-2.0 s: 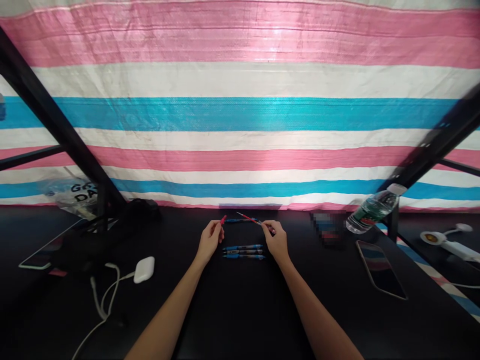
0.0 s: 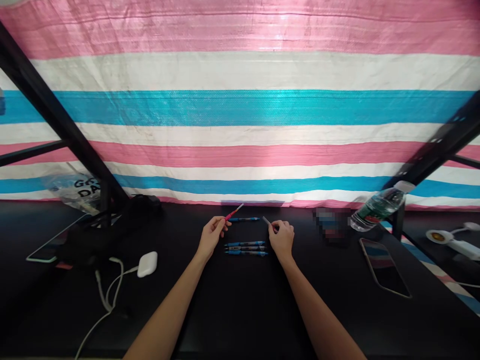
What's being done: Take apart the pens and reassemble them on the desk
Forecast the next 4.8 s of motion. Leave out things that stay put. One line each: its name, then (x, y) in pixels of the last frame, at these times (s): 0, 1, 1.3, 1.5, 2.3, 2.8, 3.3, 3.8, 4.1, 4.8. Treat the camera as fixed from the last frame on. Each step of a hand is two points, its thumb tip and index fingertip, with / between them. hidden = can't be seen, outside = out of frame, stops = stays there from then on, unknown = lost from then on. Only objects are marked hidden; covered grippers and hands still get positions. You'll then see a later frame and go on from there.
red pen: (233, 213) (245, 224) (243, 226) (244, 227) (243, 224) stops
left hand: (226, 219)/(228, 221) (233, 225)/(233, 224) (232, 224)/(231, 232) (233, 225)/(233, 230) (232, 223)/(232, 228) (231, 223)/(232, 228) (231, 224)/(232, 231) (234, 225)/(234, 227) stops
right hand: (271, 224)/(271, 226) (262, 222)/(260, 220) (260, 224)/(256, 225) (259, 224)/(255, 227) (261, 223)/(256, 222) (261, 224)/(255, 222) (260, 225)/(255, 223) (260, 224)/(255, 223) (260, 225)/(254, 223) (263, 223)/(259, 221)

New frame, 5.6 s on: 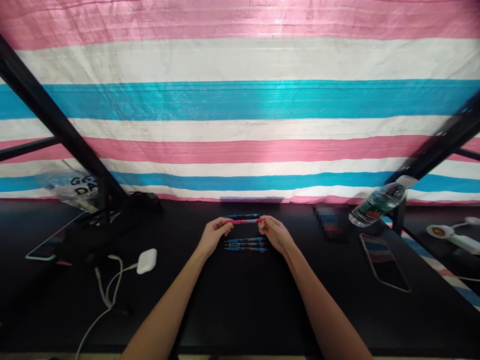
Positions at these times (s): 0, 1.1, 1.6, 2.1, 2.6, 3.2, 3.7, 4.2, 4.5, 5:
red pen: (246, 221) (244, 237) stops
left hand: (232, 224)/(234, 222) (224, 224)/(226, 217) (224, 226)/(228, 222) (227, 221)/(230, 224) (228, 221)/(227, 232) (232, 223)/(232, 224) (230, 221)/(229, 232) (231, 222)/(232, 226) stops
right hand: (267, 218)/(260, 219) (259, 225)/(256, 215) (262, 225)/(257, 218) (258, 223)/(256, 223) (259, 221)/(257, 224) stops

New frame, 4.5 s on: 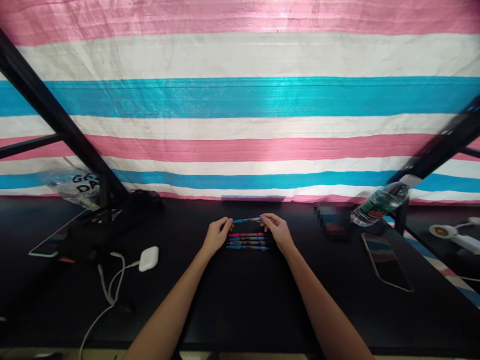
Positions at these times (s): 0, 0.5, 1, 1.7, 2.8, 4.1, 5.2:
blue pen: (247, 220) (247, 219) (246, 215) (230, 214) (228, 213) (230, 216) (233, 215)
left hand: (233, 221)/(234, 227) (233, 221)/(233, 225) (225, 216)/(226, 216) stops
right hand: (262, 217)/(260, 217) (263, 217)/(261, 217) (270, 214)/(270, 214) (269, 214)/(270, 215) (267, 216)/(266, 210) (264, 225)/(261, 223) (261, 220)/(261, 224)

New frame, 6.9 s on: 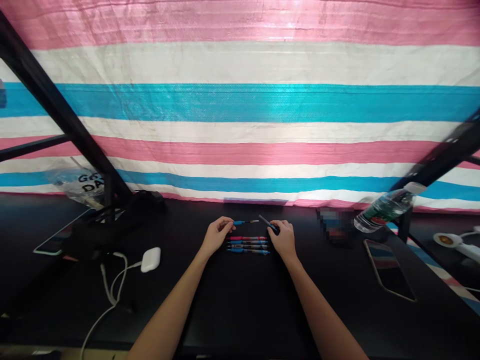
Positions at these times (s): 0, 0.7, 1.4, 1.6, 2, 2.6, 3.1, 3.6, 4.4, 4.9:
right hand: (271, 226)/(270, 224) (273, 230)/(271, 229) (274, 222)/(272, 223) (273, 221)/(271, 222) (272, 218)/(270, 217) (272, 215)/(270, 215) (269, 217)/(266, 217) stops

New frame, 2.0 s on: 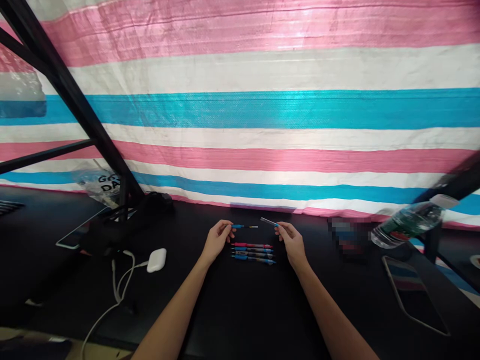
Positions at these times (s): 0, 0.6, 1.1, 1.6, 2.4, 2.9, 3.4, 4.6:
blue pen: (241, 226) (252, 225) (254, 225) stops
left hand: (233, 225)/(233, 226) (236, 222)/(236, 227) (240, 223)/(239, 230) (244, 227)/(243, 224) stops

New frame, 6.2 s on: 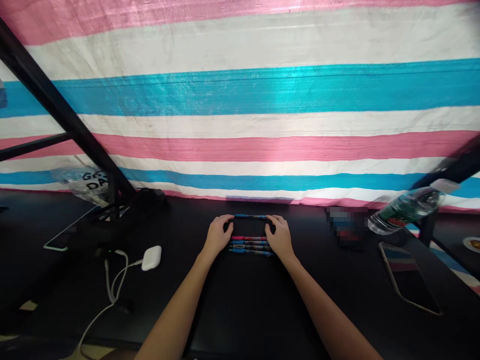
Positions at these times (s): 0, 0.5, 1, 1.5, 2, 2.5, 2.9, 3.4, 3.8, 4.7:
red pen: (249, 238) (249, 238) (249, 238) (249, 238) (249, 229) (250, 223) stops
right hand: (268, 224)/(265, 215) (271, 222)/(267, 216) (272, 222)/(269, 215) (269, 231)/(269, 235) (269, 228)/(266, 233) (267, 222)/(264, 221) (264, 223)/(261, 226) (267, 222)/(261, 221) (266, 223)/(260, 226) (264, 225)/(258, 225)

